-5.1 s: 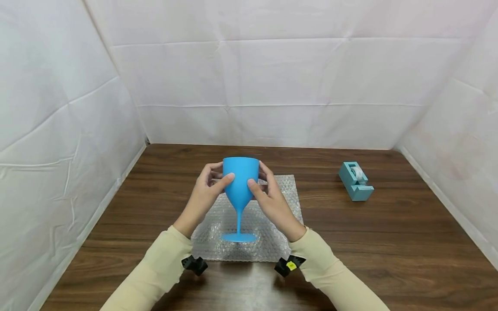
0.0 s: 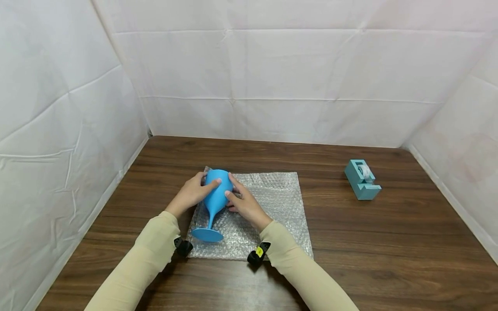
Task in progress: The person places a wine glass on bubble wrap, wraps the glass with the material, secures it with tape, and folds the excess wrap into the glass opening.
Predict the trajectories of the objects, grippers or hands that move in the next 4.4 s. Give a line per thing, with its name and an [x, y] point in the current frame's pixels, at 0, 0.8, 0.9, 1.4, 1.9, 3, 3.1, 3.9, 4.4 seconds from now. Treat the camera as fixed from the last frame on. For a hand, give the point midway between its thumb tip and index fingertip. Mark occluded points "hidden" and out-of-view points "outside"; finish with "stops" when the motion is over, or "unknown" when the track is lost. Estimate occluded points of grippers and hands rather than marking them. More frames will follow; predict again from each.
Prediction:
clear bubble wrap sheet: [250, 216] [250, 216] [250, 216] [251, 217] [253, 218] [258, 220] stops
blue plastic wine glass: [216, 198] [219, 198] [220, 198] [223, 199] [227, 201] [237, 202] [237, 202] [241, 202] [244, 202]
left hand: [216, 175] [207, 176] [208, 178] [212, 183] [216, 185] [225, 184] [225, 184] [230, 184] [235, 183]
right hand: [231, 181] [236, 184] [237, 184] [240, 186] [243, 188] [253, 191] [253, 189] stops

